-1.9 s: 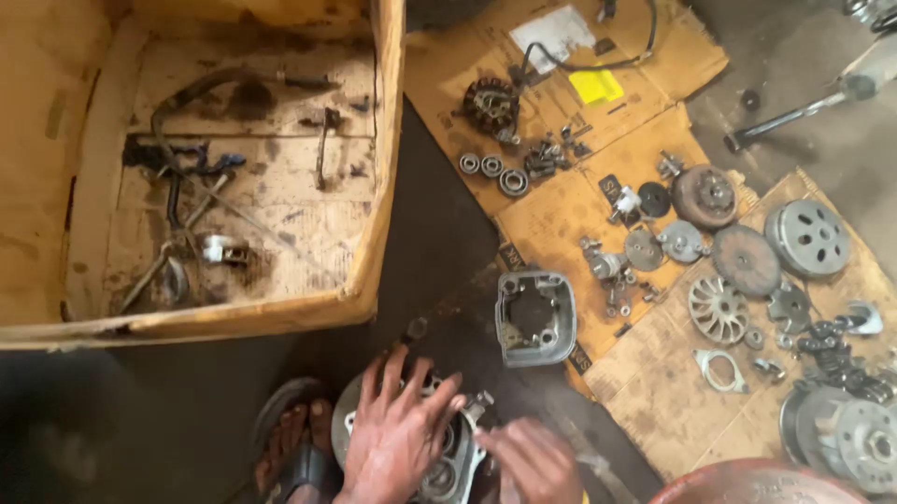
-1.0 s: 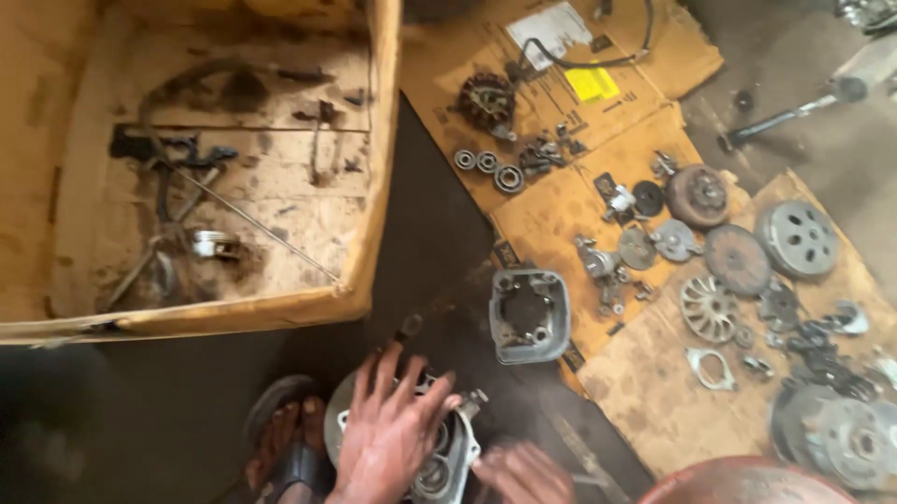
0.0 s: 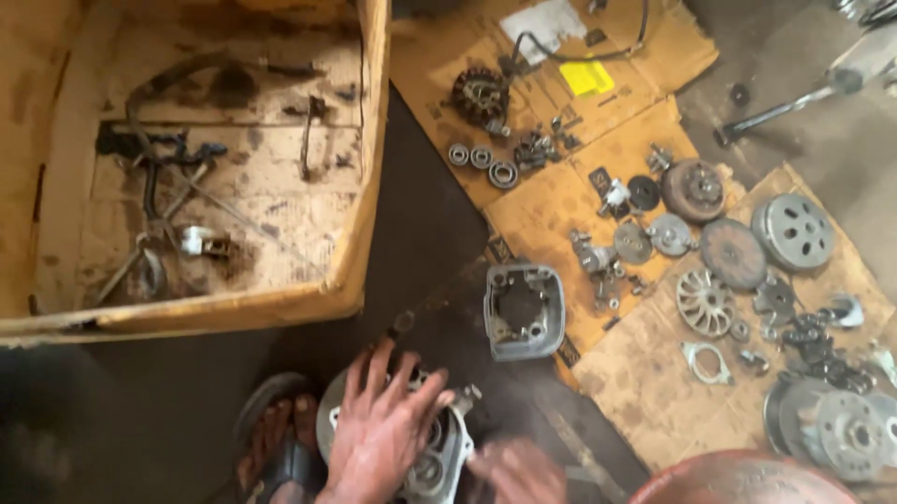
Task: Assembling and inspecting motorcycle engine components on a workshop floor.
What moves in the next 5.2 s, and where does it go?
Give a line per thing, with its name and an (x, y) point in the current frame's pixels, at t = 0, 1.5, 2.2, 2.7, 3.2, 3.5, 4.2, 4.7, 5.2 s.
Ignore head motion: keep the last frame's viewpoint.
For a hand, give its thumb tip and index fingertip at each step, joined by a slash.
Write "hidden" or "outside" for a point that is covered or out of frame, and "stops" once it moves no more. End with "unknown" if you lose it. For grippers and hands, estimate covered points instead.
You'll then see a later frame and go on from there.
silver aluminium engine casing with bearings: (401, 431) (398, 435) (411, 421) (428, 425) (424, 429) (427, 426) (434, 405) (431, 421) (432, 427)
thin metal scraper blade: (535, 468) hidden (535, 481) (550, 462) (552, 425) (551, 460) (555, 454) hidden hidden
left hand: (446, 404)/(440, 372) (442, 397)/(433, 368) (398, 361)/(376, 358) (437, 403)/(468, 351) (431, 410)/(471, 353) (431, 407)/(476, 347) (430, 387)/(464, 326) (422, 406)/(447, 331) (427, 407)/(447, 336)
right hand: (492, 476)/(479, 453) (477, 466)/(464, 444) (519, 467)/(510, 452) (505, 460)/(495, 444) (514, 444)/(496, 409) (516, 467)/(493, 442) (519, 440)/(507, 419) (493, 463)/(485, 441) (475, 492)/(461, 470)

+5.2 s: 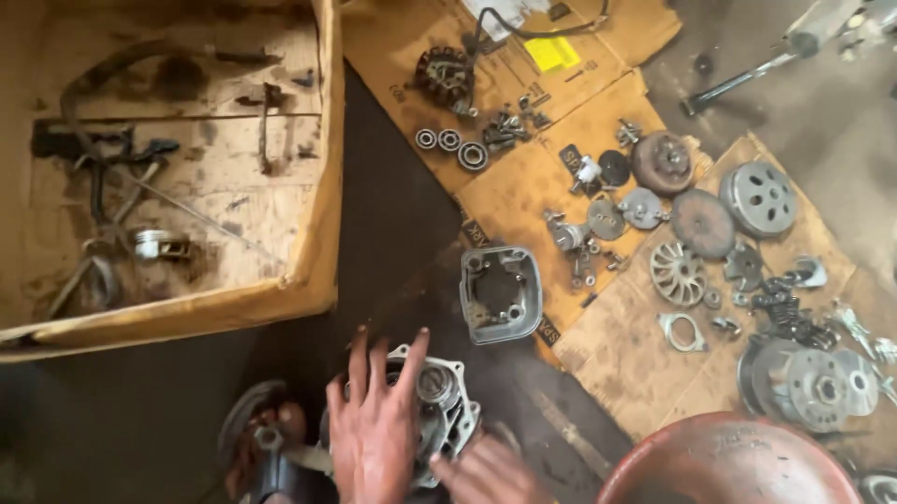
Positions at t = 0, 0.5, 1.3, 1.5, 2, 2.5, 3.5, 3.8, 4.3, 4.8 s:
silver aluminium engine casing with bearings: (409, 417) (406, 412) (378, 413) stops
thin metal scraper blade: hidden hidden (516, 475) (502, 411) (501, 435) (491, 392) (487, 384) (491, 404) hidden hidden
left hand: (404, 397)/(420, 324) (396, 395)/(417, 318) (369, 379)/(347, 336) (404, 368)/(409, 320) (402, 368)/(409, 314) (394, 366)/(401, 312) (396, 367)/(403, 314) (394, 367)/(401, 313) (396, 367)/(405, 312) (391, 373)/(401, 318)
right hand: (455, 477)/(440, 457) (454, 470)/(444, 453) (493, 453)/(488, 436) (467, 414)/(450, 401) (449, 471)/(440, 427) (456, 417)/(436, 394) (450, 427)/(436, 396) (453, 441)/(432, 412) (441, 463)/(441, 427) (428, 478)/(459, 453)

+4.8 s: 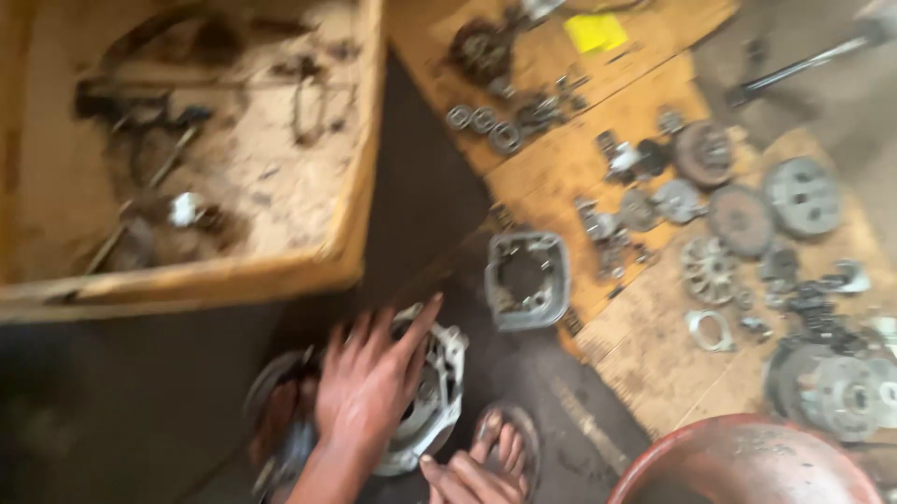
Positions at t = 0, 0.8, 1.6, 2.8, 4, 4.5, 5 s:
thin metal scraper blade: hidden hidden hidden (492, 438) (525, 447) (501, 432) (505, 457)
left hand: (418, 349)/(431, 295) (414, 349)/(429, 292) (414, 344)/(429, 288) (424, 373)/(440, 304) (446, 374)/(463, 334) stops
right hand: (445, 454)/(477, 432) (465, 439)/(459, 425) (465, 421)/(461, 405) (453, 420)/(452, 404) (471, 427)/(466, 410) (482, 423)/(480, 415) (456, 433)/(456, 425)

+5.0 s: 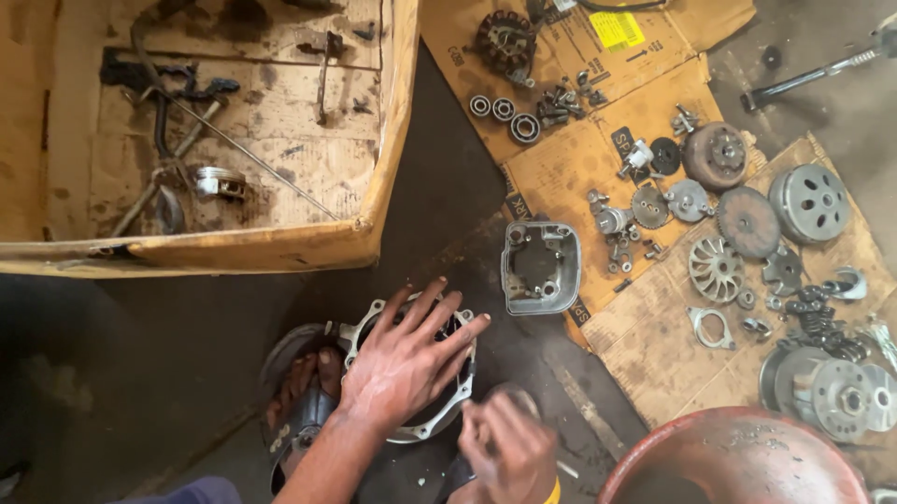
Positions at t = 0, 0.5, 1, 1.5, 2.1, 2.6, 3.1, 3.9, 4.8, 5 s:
thin metal scraper blade: (521, 440) (525, 449) (525, 446) (526, 446) (522, 449) (529, 436) (528, 383) (521, 389) (523, 354) (521, 398)
left hand: (465, 359)/(483, 319) (465, 355)/(482, 317) (465, 358)/(483, 319) (464, 358)/(485, 318) (465, 355)/(484, 316) (420, 355)/(461, 291) (411, 361)/(444, 290) (418, 353)/(446, 288) (417, 363)/(445, 294) (414, 362)/(442, 291)
right hand: (473, 416)/(475, 408) (479, 407)/(480, 404) (478, 411)/(479, 410) (480, 413)/(484, 407) (475, 409)/(479, 413) (485, 411)/(480, 397) (495, 396)/(477, 379) (482, 415)/(466, 384) (486, 370)/(474, 348) (474, 412)/(470, 382)

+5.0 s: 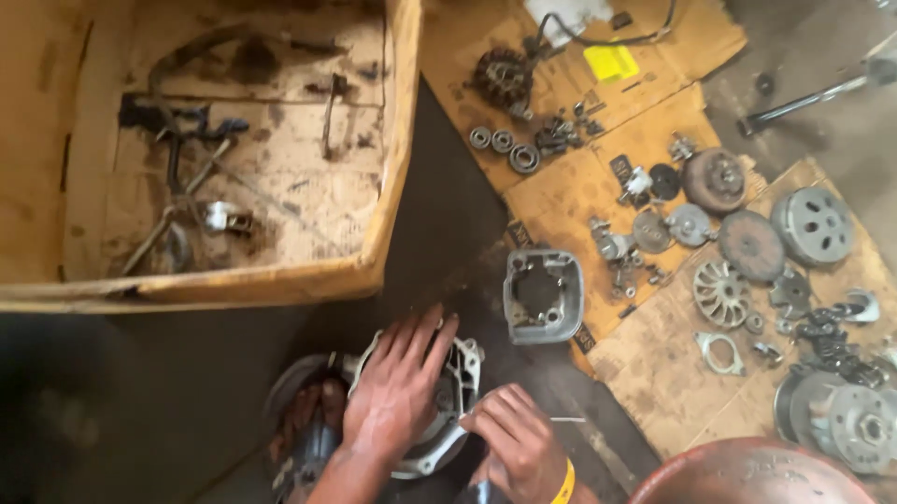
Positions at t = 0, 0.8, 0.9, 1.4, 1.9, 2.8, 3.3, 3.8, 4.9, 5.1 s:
silver aluminium engine casing with bearings: (418, 400) (414, 396) (416, 403) (416, 396) (416, 397) (425, 417) (434, 427) (430, 422) (427, 420) (416, 412)
thin metal scraper blade: (523, 419) (520, 407) (520, 368) (520, 367) (526, 382) (535, 412) (552, 415) (555, 409) (548, 453) (547, 461)
left hand: (417, 382)/(446, 311) (420, 383)/(427, 305) (419, 381)/(428, 305) (425, 382)/(430, 302) (422, 375)/(430, 301) (430, 405)/(468, 332) (454, 406)/(499, 364) (449, 396)/(455, 346) (440, 404)/(454, 353) (430, 404)/(461, 365)
right hand: (477, 433)/(473, 402) (493, 423)/(472, 403) (489, 385)/(470, 364) (487, 390)/(469, 362) (492, 397)/(476, 368) (494, 430)/(482, 407) (551, 408)/(539, 396) (526, 419)/(500, 398) (547, 436)/(532, 412) (517, 441)/(509, 422)

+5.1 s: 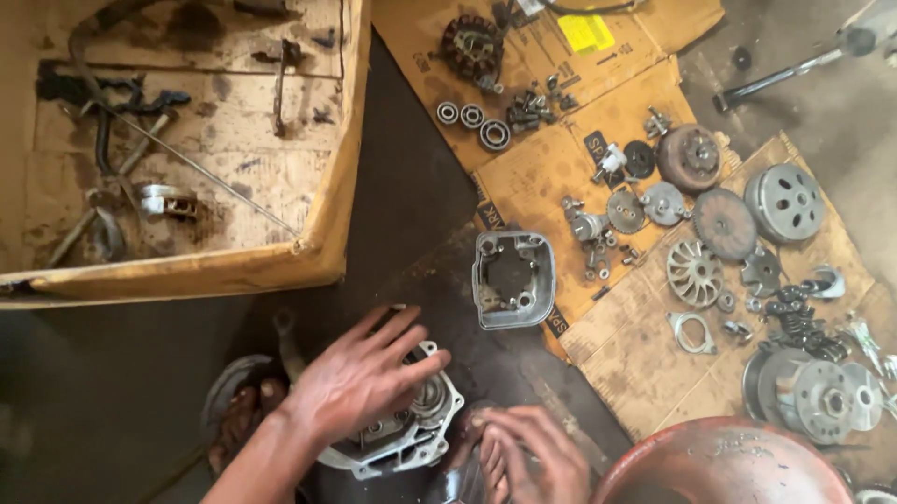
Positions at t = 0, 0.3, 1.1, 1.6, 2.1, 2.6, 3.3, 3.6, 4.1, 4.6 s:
silver aluminium engine casing with bearings: (391, 410) (400, 411) (394, 416) (397, 413) (398, 412) (401, 406) (405, 400) (397, 425) (398, 400) (400, 392)
left hand: (406, 401)/(438, 361) (413, 397)/(447, 358) (418, 400)/(448, 356) (417, 393)/(446, 355) (417, 399)/(448, 354) (417, 405)/(450, 353) (419, 405)/(452, 351) (420, 395)/(446, 357) (427, 381)/(438, 321) (454, 395)/(470, 339)
right hand: (497, 435)/(489, 417) (472, 440)/(476, 430) (468, 454)/(464, 445) (463, 449)/(461, 442) (464, 456)/(458, 453) (462, 450)/(461, 450) (476, 445)/(486, 434) (482, 455)/(478, 453) (490, 441)/(491, 428) (485, 426)/(485, 413)

